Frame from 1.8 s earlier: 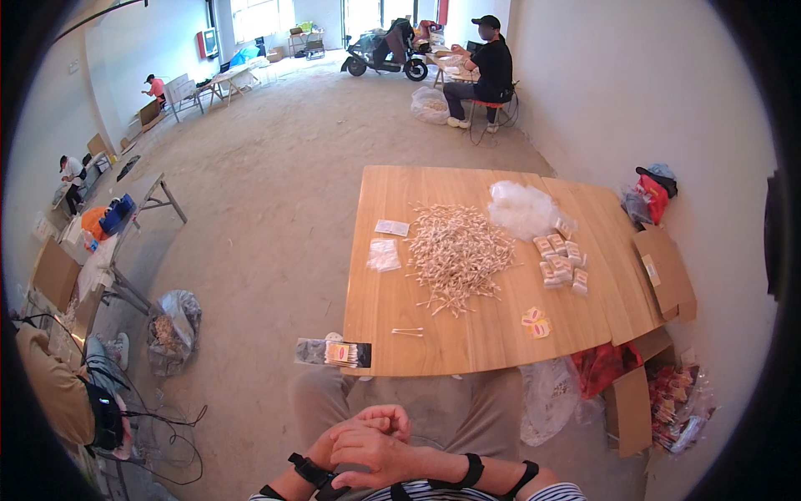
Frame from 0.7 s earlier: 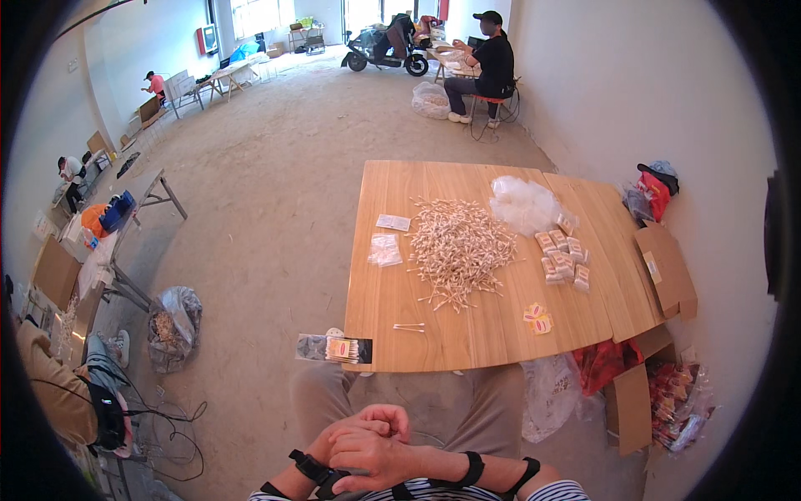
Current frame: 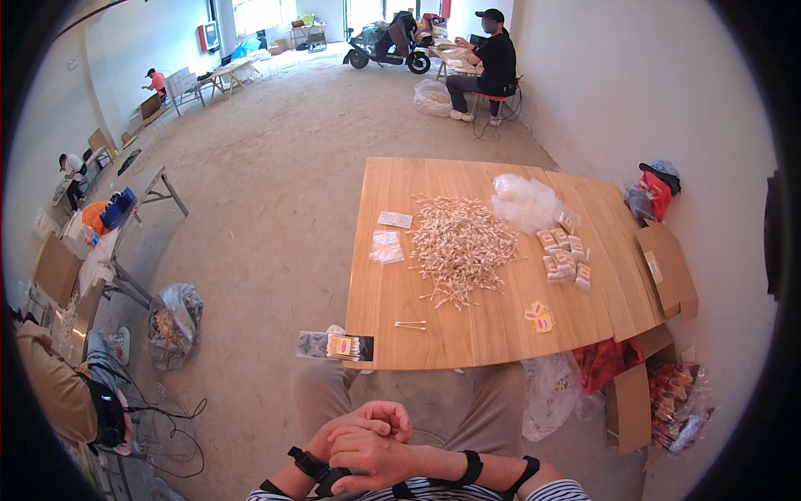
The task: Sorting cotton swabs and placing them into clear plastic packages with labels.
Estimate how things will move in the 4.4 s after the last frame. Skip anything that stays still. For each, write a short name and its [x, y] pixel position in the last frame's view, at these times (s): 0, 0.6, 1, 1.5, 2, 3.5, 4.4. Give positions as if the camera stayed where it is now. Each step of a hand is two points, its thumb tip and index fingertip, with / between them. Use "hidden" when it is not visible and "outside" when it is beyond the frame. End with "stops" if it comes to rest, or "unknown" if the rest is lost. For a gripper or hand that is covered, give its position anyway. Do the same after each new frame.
left hand: [390, 429]/[402, 431] [392, 427]/[404, 434] [400, 424]/[410, 430] [412, 416]/[425, 423] [369, 349]/[370, 342] [429, 382]/[417, 339] [428, 382]/[419, 336]
right hand: [336, 489]/[335, 468] [338, 488]/[337, 467] [341, 486]/[340, 465] [348, 480]/[344, 458] [496, 301]/[506, 288] [424, 333]/[424, 331] [473, 296]/[475, 297]

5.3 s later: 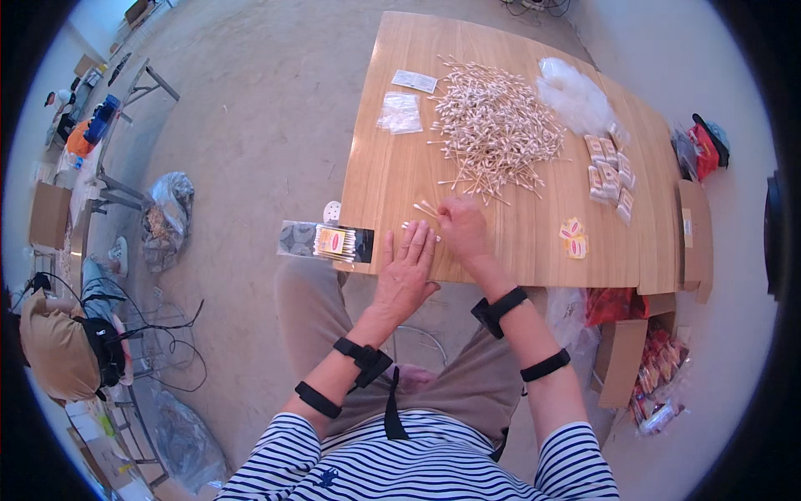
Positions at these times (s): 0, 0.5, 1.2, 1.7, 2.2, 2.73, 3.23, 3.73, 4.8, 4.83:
pair of wooden cotton swabs: [432, 212] [432, 223] [429, 228] [425, 229] [426, 229] hidden hidden hidden [425, 229] [425, 229]
single wooden cotton swab: hidden hidden [455, 182] [431, 227] [428, 226] hidden hidden hidden [428, 226] [428, 226]
left hand: [434, 288]/[432, 234] [435, 291]/[432, 233] [431, 291]/[433, 235] [434, 289]/[433, 232] [432, 290]/[426, 237] [437, 289]/[433, 229] [435, 294]/[433, 231] [437, 294]/[432, 230] [487, 294]/[505, 261] [482, 289]/[500, 258]
right hand: [442, 214]/[443, 212] [446, 224]/[446, 222] [462, 187]/[464, 180] [452, 233]/[454, 230] [448, 231]/[452, 230] [447, 229]/[450, 227] [484, 192]/[481, 185] [493, 187]/[498, 179] [511, 166]/[526, 148] [514, 174]/[527, 162]

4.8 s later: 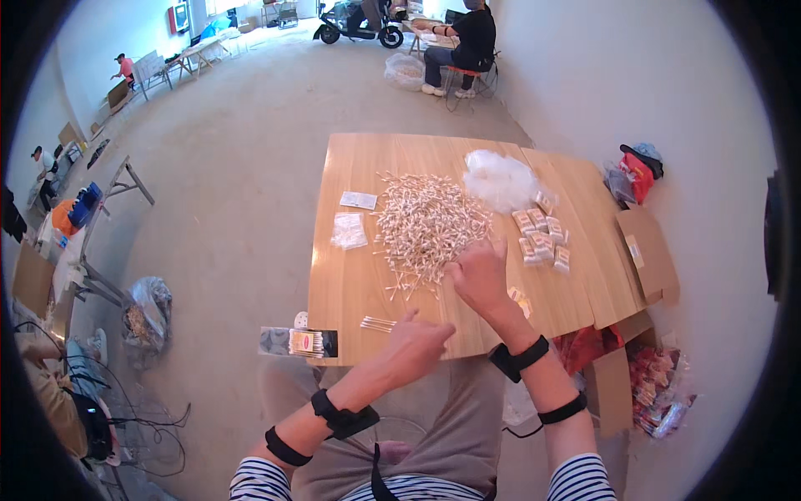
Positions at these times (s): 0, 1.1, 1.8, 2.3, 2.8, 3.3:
left hand: [435, 361]/[446, 332] [394, 370]/[394, 345] [396, 375]/[396, 352] [396, 379]/[397, 356] stops
right hand: [443, 263]/[453, 251] [442, 316]/[454, 290] [441, 317]/[452, 293] stops

